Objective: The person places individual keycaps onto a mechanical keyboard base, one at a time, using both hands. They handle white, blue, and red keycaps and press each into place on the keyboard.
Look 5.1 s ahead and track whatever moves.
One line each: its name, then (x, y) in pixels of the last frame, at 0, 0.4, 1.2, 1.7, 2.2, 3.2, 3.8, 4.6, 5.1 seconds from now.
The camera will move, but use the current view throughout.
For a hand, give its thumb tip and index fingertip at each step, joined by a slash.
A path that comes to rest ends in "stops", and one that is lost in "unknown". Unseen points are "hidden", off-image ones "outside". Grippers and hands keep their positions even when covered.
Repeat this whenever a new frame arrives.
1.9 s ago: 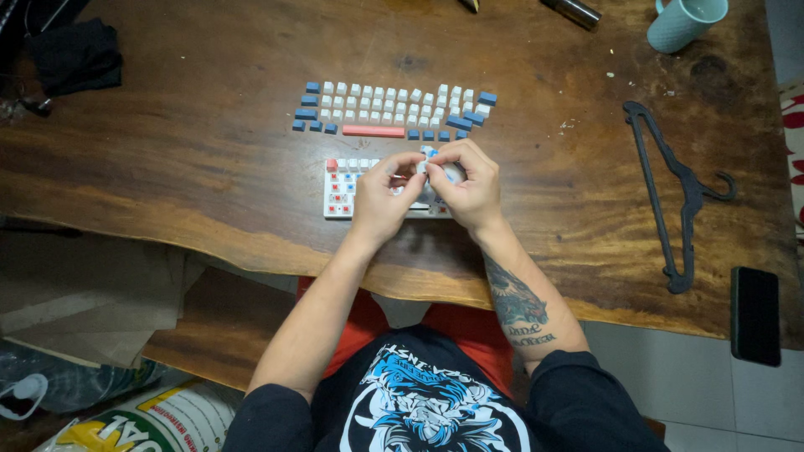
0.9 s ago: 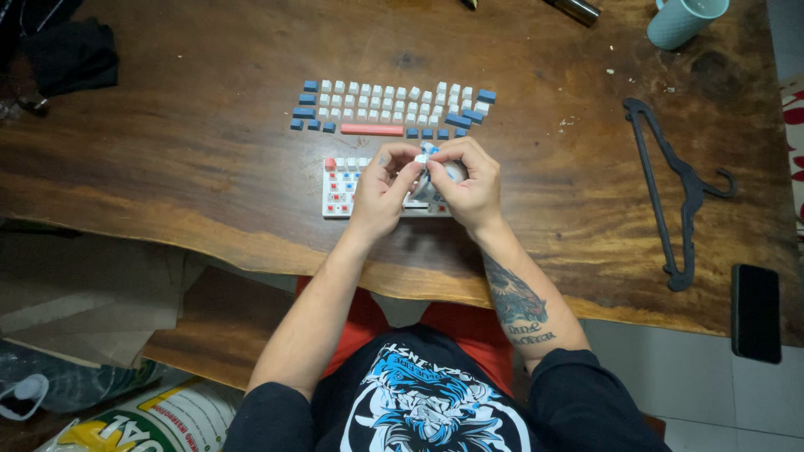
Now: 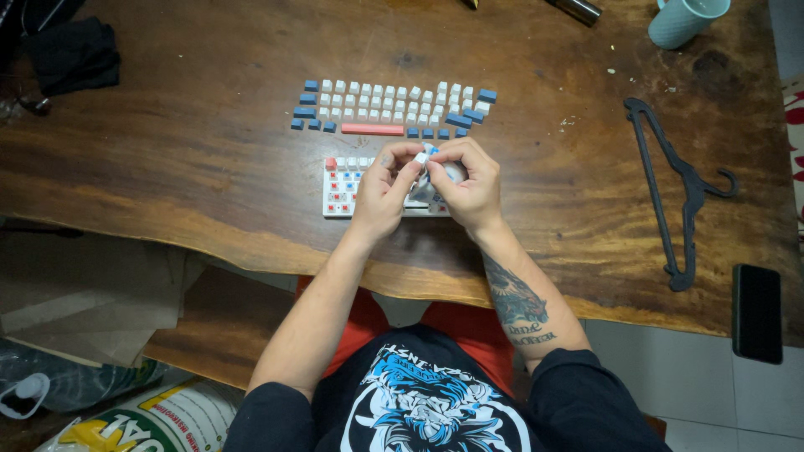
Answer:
white keycap: (421, 158) (421, 162) (426, 160) (421, 166) (418, 168) (416, 197) (423, 167) (422, 165) (428, 175)
white wipe packet with blue print: (437, 175) (439, 174) (442, 175) (440, 175) (456, 189) (470, 291) stops
left hand: (417, 164)/(423, 149) (421, 171)/(427, 151) (417, 167)/(426, 146) (417, 171)/(420, 150) (412, 174)/(409, 157) (430, 191)/(431, 177) (433, 186)/(418, 153) (437, 184)/(429, 159) (441, 135)/(433, 112)
right hand: (432, 165)/(437, 159) (433, 162)/(439, 155) (432, 162)/(438, 156) (427, 169)/(431, 162) (439, 174)/(443, 169) (440, 190)/(443, 175) (439, 163)/(444, 150) (437, 165)/(438, 153) (454, 121)/(456, 111)

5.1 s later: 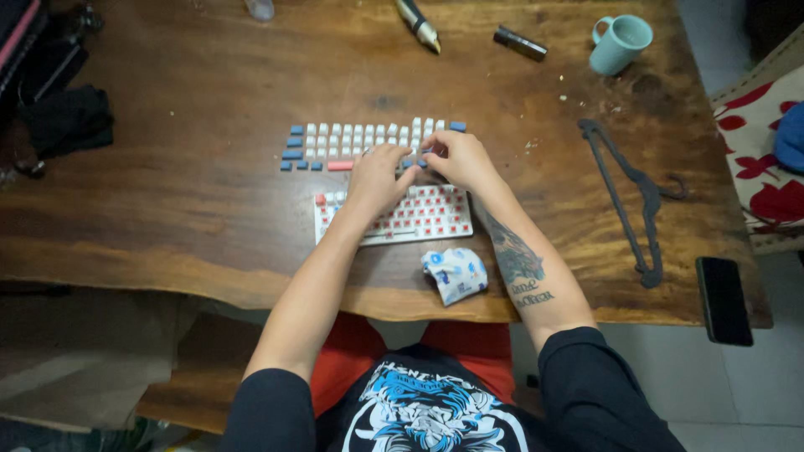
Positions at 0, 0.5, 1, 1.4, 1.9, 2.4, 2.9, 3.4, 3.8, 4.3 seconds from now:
white keycap: (417, 122) (417, 122) (416, 129) (416, 126) (420, 119) (417, 141) (423, 229) (419, 241) stops
white wipe packet with blue print: (456, 274) (456, 274) (456, 274) (456, 274) (456, 274) (456, 274) (457, 289) (438, 258) (430, 260) (427, 267)
left hand: (416, 171)/(407, 152) (411, 126)/(409, 123) (409, 126)/(411, 124) (410, 128)/(409, 122) (412, 118)/(414, 117) (415, 149)/(415, 134) (422, 235)/(423, 217) (419, 246)/(421, 230) stops
right hand: (427, 158)/(428, 150) (435, 133)/(434, 125) (421, 131)/(420, 125) (418, 133)/(417, 122) (417, 125)/(422, 117) (423, 147)/(423, 134) (459, 282)/(457, 260) (444, 250)/(445, 233) (438, 248)/(439, 233) (435, 251)/(430, 239)

